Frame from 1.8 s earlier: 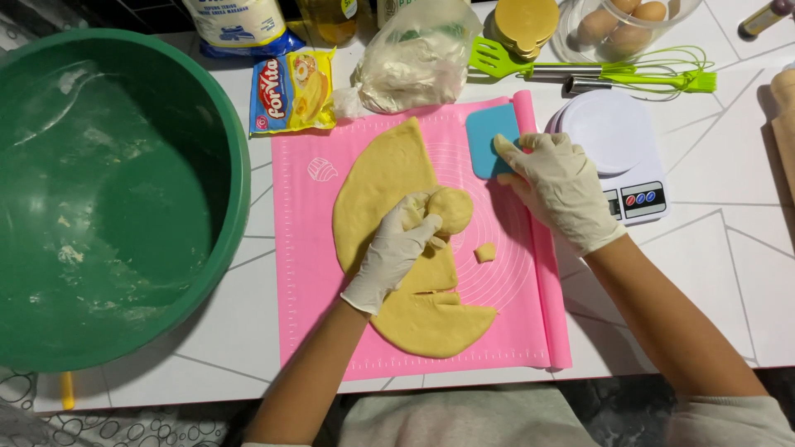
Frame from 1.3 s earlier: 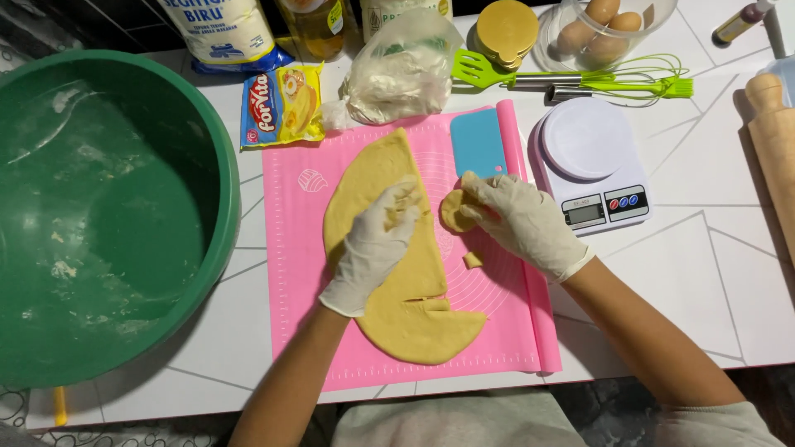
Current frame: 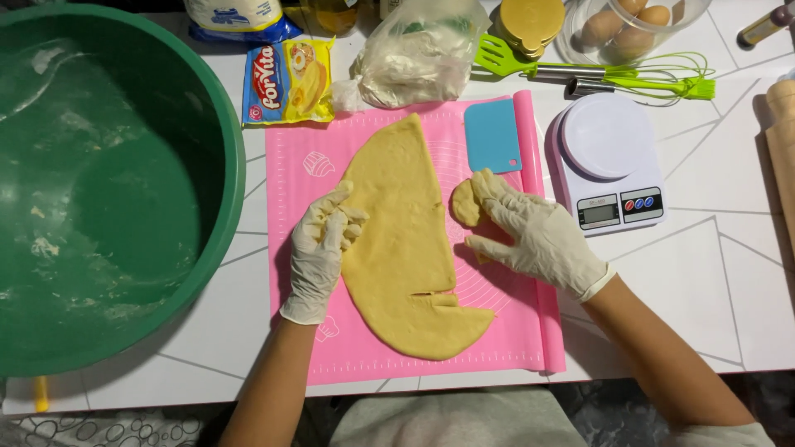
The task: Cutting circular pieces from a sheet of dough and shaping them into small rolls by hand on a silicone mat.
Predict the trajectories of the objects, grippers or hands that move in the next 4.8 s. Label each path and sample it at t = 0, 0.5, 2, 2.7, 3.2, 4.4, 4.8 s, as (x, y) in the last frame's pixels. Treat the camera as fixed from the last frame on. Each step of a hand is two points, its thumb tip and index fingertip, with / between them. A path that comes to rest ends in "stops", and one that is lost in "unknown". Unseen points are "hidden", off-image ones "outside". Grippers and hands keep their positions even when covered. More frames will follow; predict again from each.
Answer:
right hand: (470, 243)/(478, 191) (435, 257)/(443, 195) (452, 218)/(452, 174) (455, 273)/(461, 231) (479, 245)/(478, 209) (445, 269)/(445, 224) (461, 265)/(460, 227)

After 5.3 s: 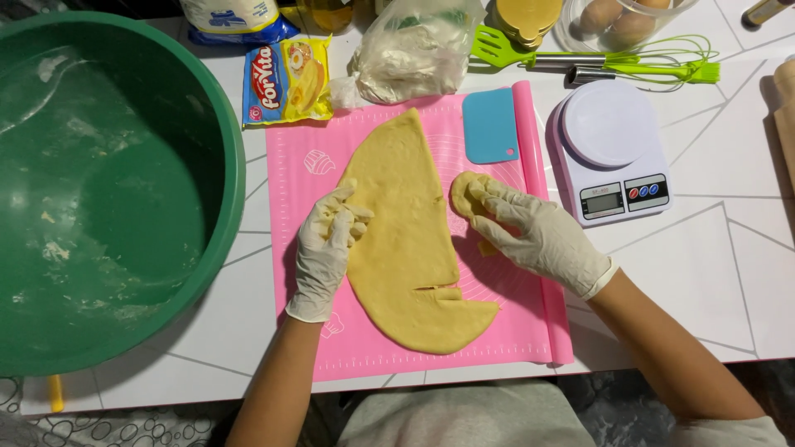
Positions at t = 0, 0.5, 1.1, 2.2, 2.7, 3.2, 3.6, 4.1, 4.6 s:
small round gold cake board: hidden hidden hidden hidden hidden hidden hidden (528, 4) (410, 140)
left hand: (346, 212)/(349, 189) (348, 211)/(350, 189) (352, 211)/(354, 188) (350, 211)/(353, 188) (351, 210)/(353, 186) (352, 208)/(354, 185) (350, 204)/(356, 183) (388, 166)/(400, 145) (354, 125)/(414, 131)
right hand: (469, 226)/(468, 199) (484, 188)/(461, 174) (445, 254)/(446, 226) (490, 180)/(474, 170) (482, 168)/(461, 162) (494, 167)/(477, 166) (495, 96)/(501, 99) (522, 34)/(527, 16) (468, 134)/(431, 130)

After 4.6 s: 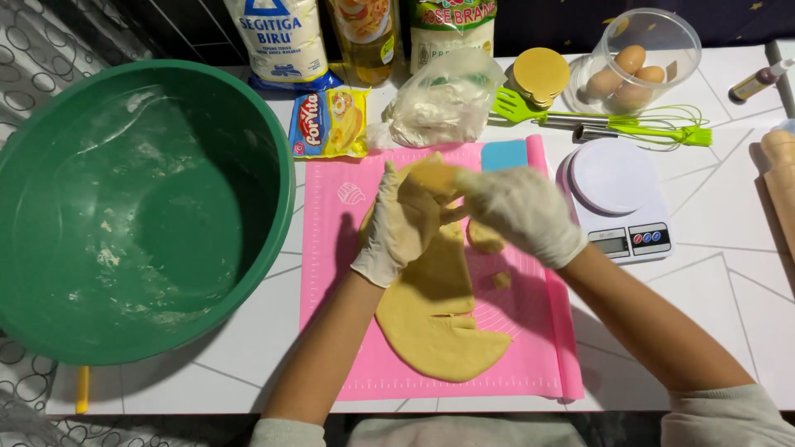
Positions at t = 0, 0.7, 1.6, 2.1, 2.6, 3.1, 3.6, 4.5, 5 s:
small round gold cake board: (435, 179) (413, 209) (405, 206) (405, 204) (396, 203) (403, 199) (403, 200) (411, 207) (388, 194)
left hand: (388, 163)/(441, 171) (373, 182)/(427, 180) (369, 177)/(411, 165) (363, 178)/(409, 165) (359, 176)/(409, 163) (366, 173)/(409, 160) (366, 167)/(417, 168) (376, 182)/(422, 169) (345, 158)/(394, 153)
right hand: (487, 177)/(454, 172) (432, 89)/(445, 105) (425, 121)/(428, 110) (441, 87)/(446, 85) (428, 227)/(407, 209) (418, 247)/(426, 241) (402, 239)/(406, 236) (414, 230)/(405, 221) (410, 247)/(394, 213)

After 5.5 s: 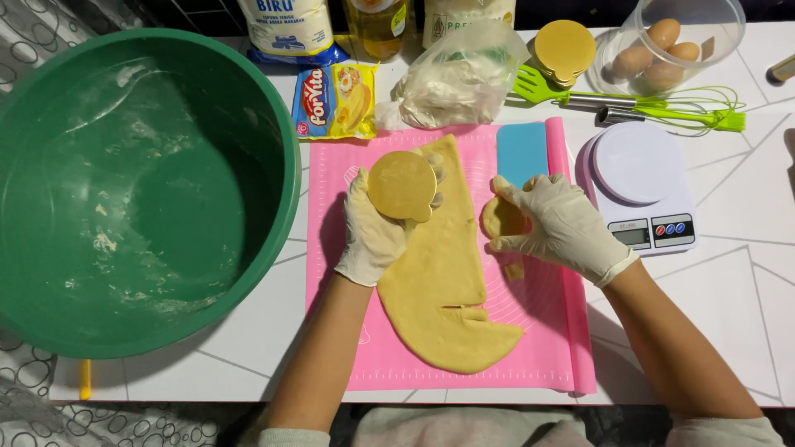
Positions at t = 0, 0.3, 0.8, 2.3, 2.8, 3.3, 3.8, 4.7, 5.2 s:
round dough ball: (504, 219) (505, 219) (504, 220) (429, 202) (441, 214) (436, 199) (436, 190) (641, 130) hidden
small round gold cake board: (402, 185) (408, 186) (424, 189) (431, 210) (440, 219) (435, 205) (434, 195) (626, 138) hidden
left hand: (362, 163)/(406, 156) (367, 163)/(417, 155) (390, 164)/(414, 166) (412, 174)/(419, 175) (417, 185)/(422, 188) (428, 178)/(431, 173) (420, 182)/(430, 169) (421, 223)/(429, 192) (411, 229)/(416, 191)
right hand: (495, 251)/(494, 190) (488, 242)/(499, 206) (498, 223)/(500, 211) (448, 193)/(452, 164) (466, 183)/(454, 152) (439, 201)/(448, 157) (444, 210)/(455, 160) (649, 134)/(634, 120) unknown

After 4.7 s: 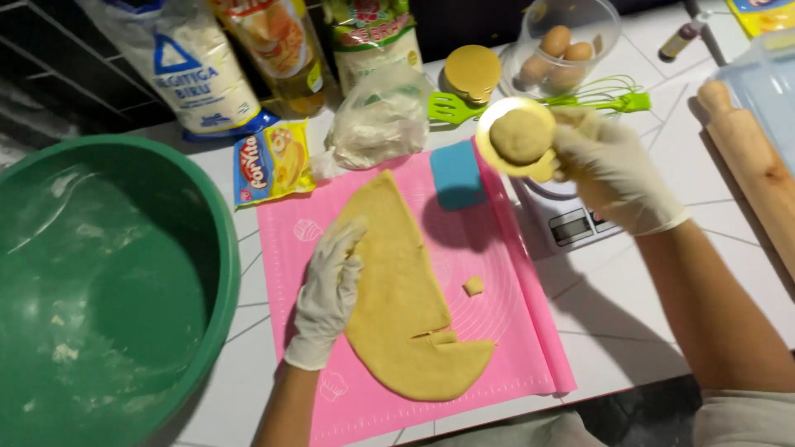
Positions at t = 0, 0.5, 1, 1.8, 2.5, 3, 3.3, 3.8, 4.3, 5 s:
blue plastic dough scraper: (457, 175) (457, 175) (457, 175) (447, 170) (458, 230) (452, 326) (419, 324) (460, 379) (439, 355) (451, 373)
left hand: (354, 262)/(357, 230) (354, 267)/(350, 229) (346, 272)/(342, 230) (357, 277)/(341, 233) (384, 299)/(372, 256) (395, 364)/(368, 308) (361, 358)/(350, 312) (415, 373)/(400, 319) (419, 370)/(400, 316) (421, 370)/(403, 319)

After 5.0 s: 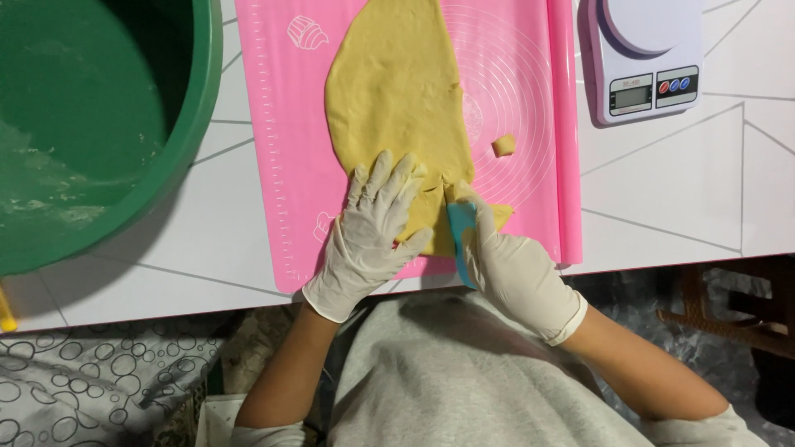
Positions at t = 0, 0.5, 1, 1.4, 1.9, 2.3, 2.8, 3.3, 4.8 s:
blue plastic dough scraper: (463, 238) (462, 234) (431, 169) (396, 183) (453, 192) (436, 189) (535, 67) stops
wedge-shaped dough piece: (489, 221) (489, 221) (489, 221) (489, 221) (489, 221) (489, 221) (489, 221) (474, 217) (518, 155)
left hand: (433, 230)/(424, 174) (407, 214)/(404, 169) (374, 198)/(366, 155) (371, 194)/(362, 152) (381, 194)/(377, 154) (380, 195)/(377, 154) (380, 191)/(375, 152) (372, 172)/(368, 132) (389, 186)/(387, 145)
right hand: (483, 238)/(473, 191) (477, 229)/(463, 188) (457, 177)/(464, 175) (441, 180)/(425, 183) (488, 194)/(468, 193) (471, 188)/(467, 192) (533, 61)/(575, 24) (465, 263)/(451, 185) (475, 173)/(483, 152)

